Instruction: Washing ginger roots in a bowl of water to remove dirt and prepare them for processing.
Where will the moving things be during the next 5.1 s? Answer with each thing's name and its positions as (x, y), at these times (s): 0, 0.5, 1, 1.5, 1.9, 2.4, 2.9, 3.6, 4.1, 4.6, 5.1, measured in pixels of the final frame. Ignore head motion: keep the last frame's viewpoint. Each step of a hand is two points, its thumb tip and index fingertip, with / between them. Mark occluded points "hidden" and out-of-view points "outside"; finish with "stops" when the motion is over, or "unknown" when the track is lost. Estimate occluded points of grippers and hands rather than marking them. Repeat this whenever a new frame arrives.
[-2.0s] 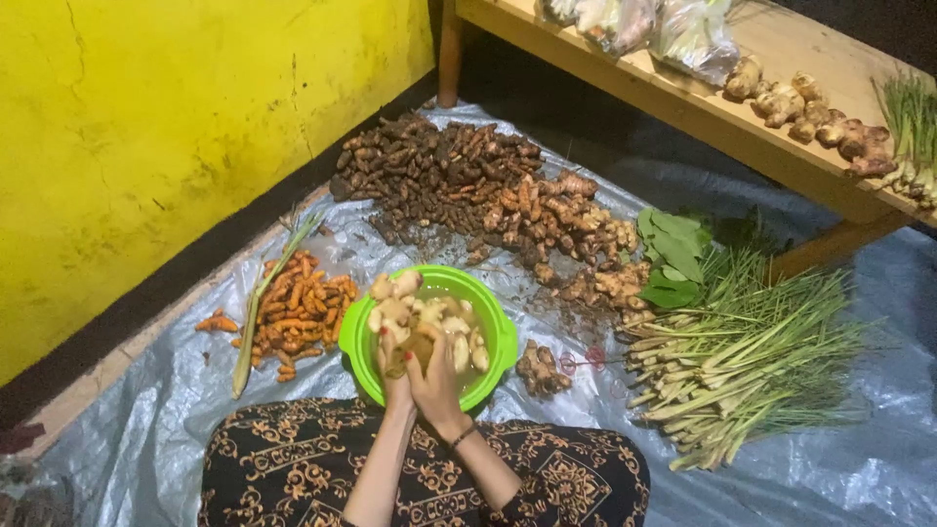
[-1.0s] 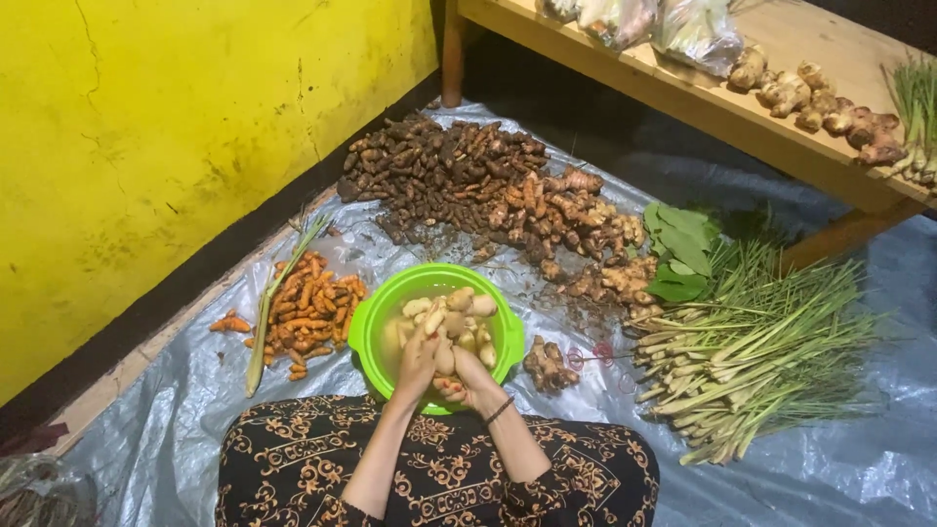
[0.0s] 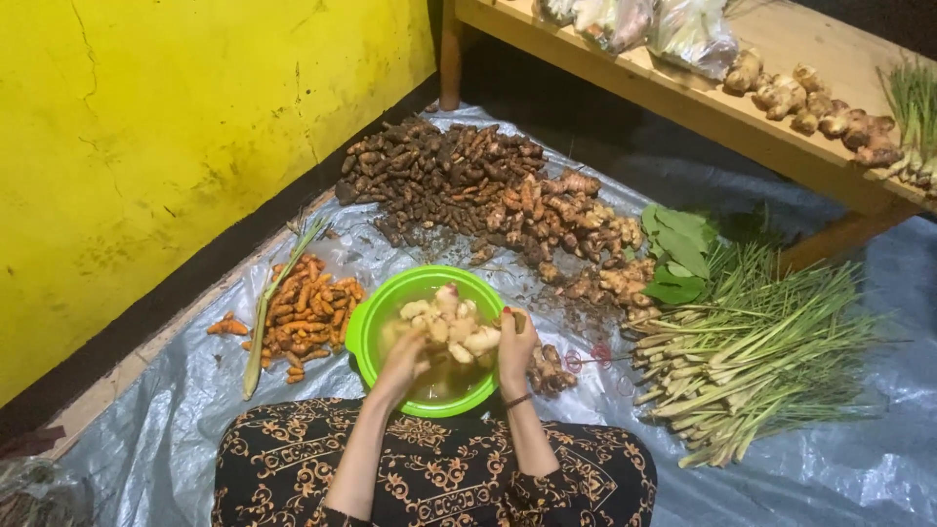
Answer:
large branched ginger root: (460, 332) (455, 341) (437, 342) (446, 344) (429, 344) (439, 352) (435, 350) (431, 358) (442, 357) (436, 351) (411, 350)
brown scouring pad: (514, 321) (495, 320) (470, 320) (489, 319) (468, 330) (484, 324) (494, 325) (476, 329) (494, 325) (493, 325) (486, 324)
left hand: (428, 328)/(424, 316) (432, 338)/(433, 343) (427, 339)/(431, 348) (445, 350)/(445, 376) (420, 343)/(426, 358) (439, 359)/(449, 391) (427, 355)/(434, 384) (447, 362)/(452, 396) (444, 362)/(446, 396) (418, 356)/(429, 379) (395, 349)/(407, 351)
right hand: (504, 309)/(500, 312) (510, 301)/(481, 307) (451, 318)/(466, 294) (495, 306)/(483, 306) (460, 322)/(462, 291) (486, 312)/(476, 305) (504, 304)/(469, 296) (462, 326)/(461, 324) (487, 319)/(488, 339) (479, 330)/(489, 298) (467, 330)/(484, 292)

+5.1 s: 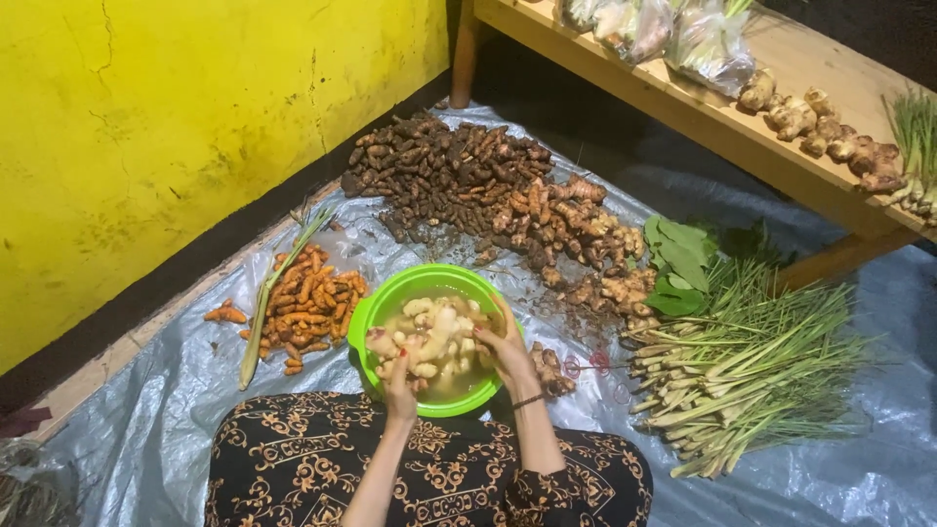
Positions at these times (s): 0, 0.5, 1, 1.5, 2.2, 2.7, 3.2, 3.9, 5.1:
brown scouring pad: (493, 324) (486, 333) (471, 342) (471, 340) (483, 329) (480, 335) (473, 339) (472, 342) (477, 324)
right hand: (475, 328)/(493, 292) (490, 307)/(479, 332) (482, 318)/(474, 350) (485, 316)/(477, 347) (488, 308)/(481, 310) (479, 314)/(476, 313) (484, 312)/(476, 336) (491, 317)/(481, 342) (473, 323)/(475, 300)

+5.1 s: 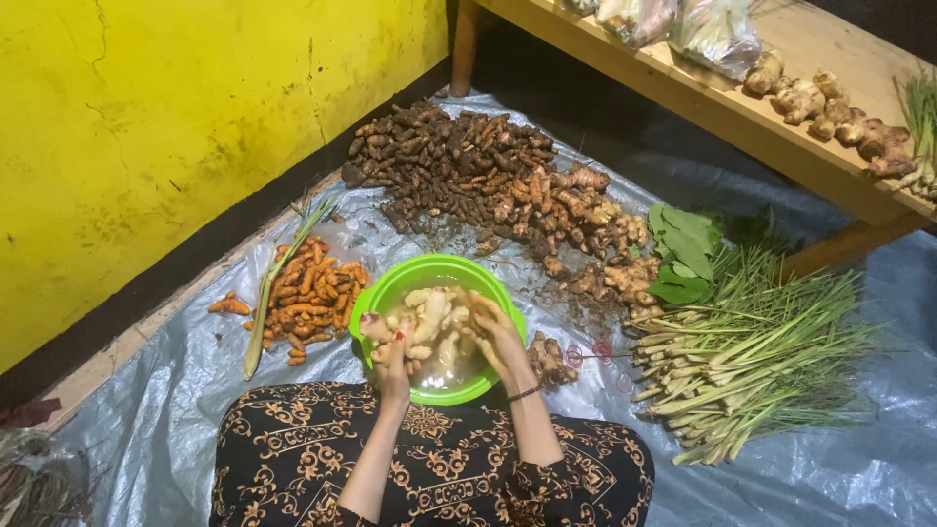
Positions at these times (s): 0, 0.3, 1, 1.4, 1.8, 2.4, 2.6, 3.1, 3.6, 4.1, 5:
brown scouring pad: (480, 319) (483, 329) (480, 335) (476, 337) (474, 337) (474, 336) (474, 336) (485, 328) (490, 312) (430, 337) (428, 329)
right hand: (476, 318)/(478, 295) (479, 312)/(476, 307) (484, 307)/(476, 334) (488, 309)/(481, 340) (489, 310)/(481, 340) (491, 308)/(479, 338) (490, 309)/(478, 338) (502, 300)/(489, 322) (475, 311)/(485, 294) (424, 347)/(421, 322) (423, 336)/(425, 321)

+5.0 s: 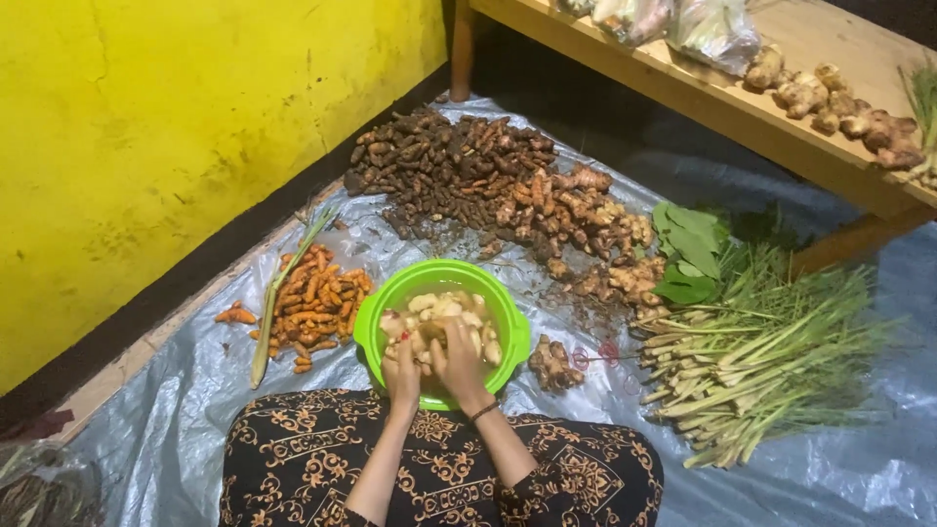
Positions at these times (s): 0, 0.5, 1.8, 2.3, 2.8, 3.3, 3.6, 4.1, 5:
large branched ginger root: (413, 331) (429, 330) (613, 374) (599, 385) stops
brown scouring pad: (435, 334) (465, 353) (638, 388) (617, 372) (466, 326) (458, 343) (469, 328) (460, 339) (481, 326)
smaller pale ginger root: hidden hidden hidden (425, 341) (435, 322) (432, 328) (433, 330) (436, 339) (446, 335)
left hand: (405, 332)/(418, 349) (408, 325)/(419, 337) (440, 339)/(441, 346) (427, 357)/(421, 337) (438, 343)/(434, 329) (432, 336)/(427, 326) (429, 333)/(430, 327) (435, 335)/(440, 334) (444, 340)/(445, 333)
right hand: (430, 341)/(431, 325) (460, 347)/(439, 334) (623, 370)/(622, 363) (599, 366)/(611, 366) (468, 330)/(458, 309) (453, 362)/(453, 340) (462, 336)/(464, 315) (455, 334)/(445, 322) (475, 326)/(474, 319)

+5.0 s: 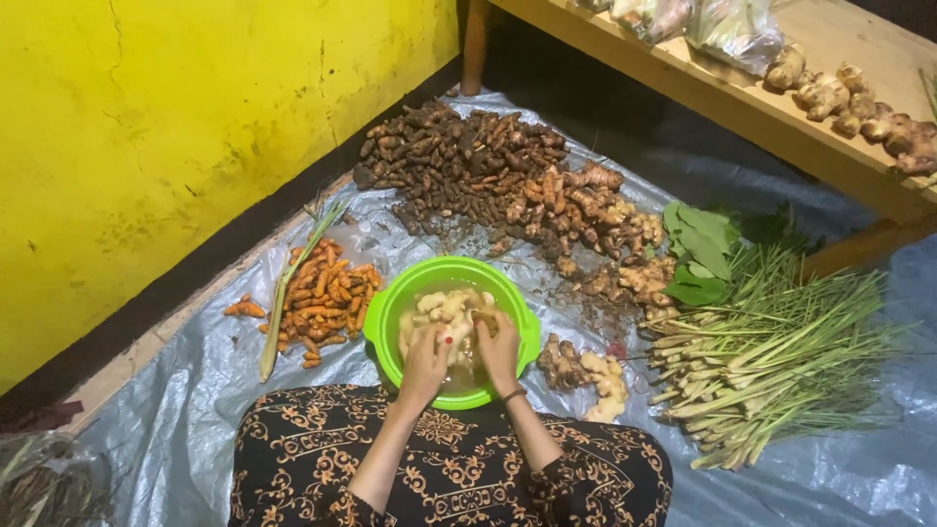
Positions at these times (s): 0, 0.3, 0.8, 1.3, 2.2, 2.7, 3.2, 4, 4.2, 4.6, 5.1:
brown scouring pad: (485, 324) (460, 342) (455, 365) (437, 348) (455, 346) (465, 336) (462, 337) (459, 343) (457, 343) (472, 332) (457, 345)
smaller pale ginger root: (449, 332) (423, 336) (418, 334) (420, 334) (436, 340) (443, 338) (441, 336) (434, 335) (435, 332) (442, 332) (415, 342)
left hand: (448, 338)/(448, 331) (420, 323)/(414, 314) (413, 320)/(407, 314) (420, 316)/(422, 314) (427, 326)/(427, 321) (435, 324)/(436, 329) (437, 325)/(434, 334) (431, 325)/(431, 326) (437, 329)/(425, 311) (429, 320)/(431, 314) (399, 318)/(400, 314)
right hand: (479, 324)/(478, 316) (453, 349)/(453, 336) (448, 378)/(455, 365) (429, 354)/(425, 347) (448, 350)/(445, 338) (458, 341)/(455, 333) (456, 339)/(455, 331) (449, 348)/(452, 337) (450, 348)/(457, 340) (465, 326)/(467, 323) (448, 359)/(445, 345)

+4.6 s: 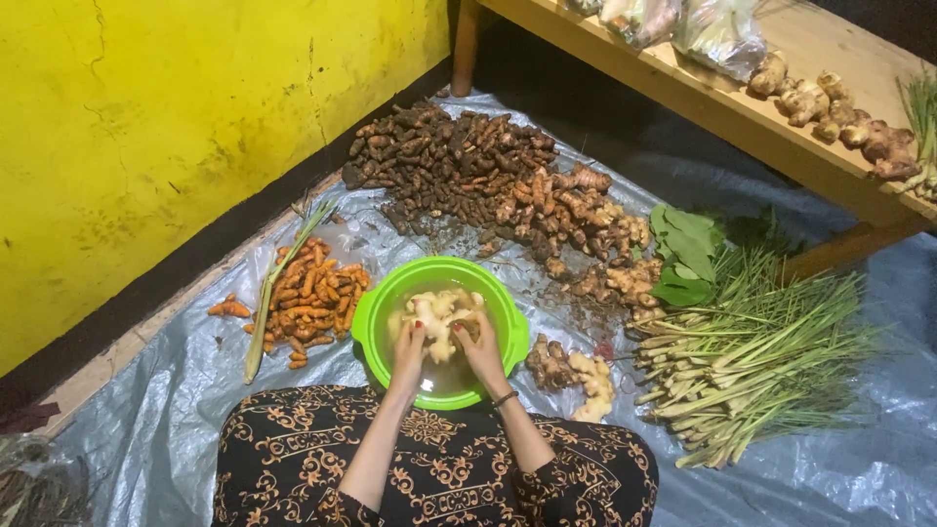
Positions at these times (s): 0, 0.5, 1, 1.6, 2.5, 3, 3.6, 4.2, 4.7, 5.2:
brown scouring pad: (464, 331) (449, 344) (444, 341) (446, 333) (461, 328) (462, 317) (486, 318) (468, 314) (440, 346) (439, 365)
smaller pale ginger root: (435, 331) (408, 341) (413, 335) (424, 335) (437, 346) (429, 323) (441, 308) (435, 314) (414, 336) (415, 348)
left hand: (422, 318)/(424, 313) (391, 317)/(392, 313) (391, 311)/(412, 315) (440, 333)/(442, 358) (451, 344)/(448, 377) (419, 319)/(423, 309) (450, 297)/(440, 294) (439, 307)/(425, 291) (423, 332)/(427, 328) (415, 363)/(416, 353)
right hand: (458, 325)/(459, 322) (441, 358)/(437, 344) (435, 350)/(432, 338) (441, 332)/(437, 323) (452, 324)/(448, 319) (457, 323)/(463, 303) (478, 317)/(485, 301) (471, 333)/(479, 291) (433, 351)/(425, 329) (435, 382)/(430, 363)

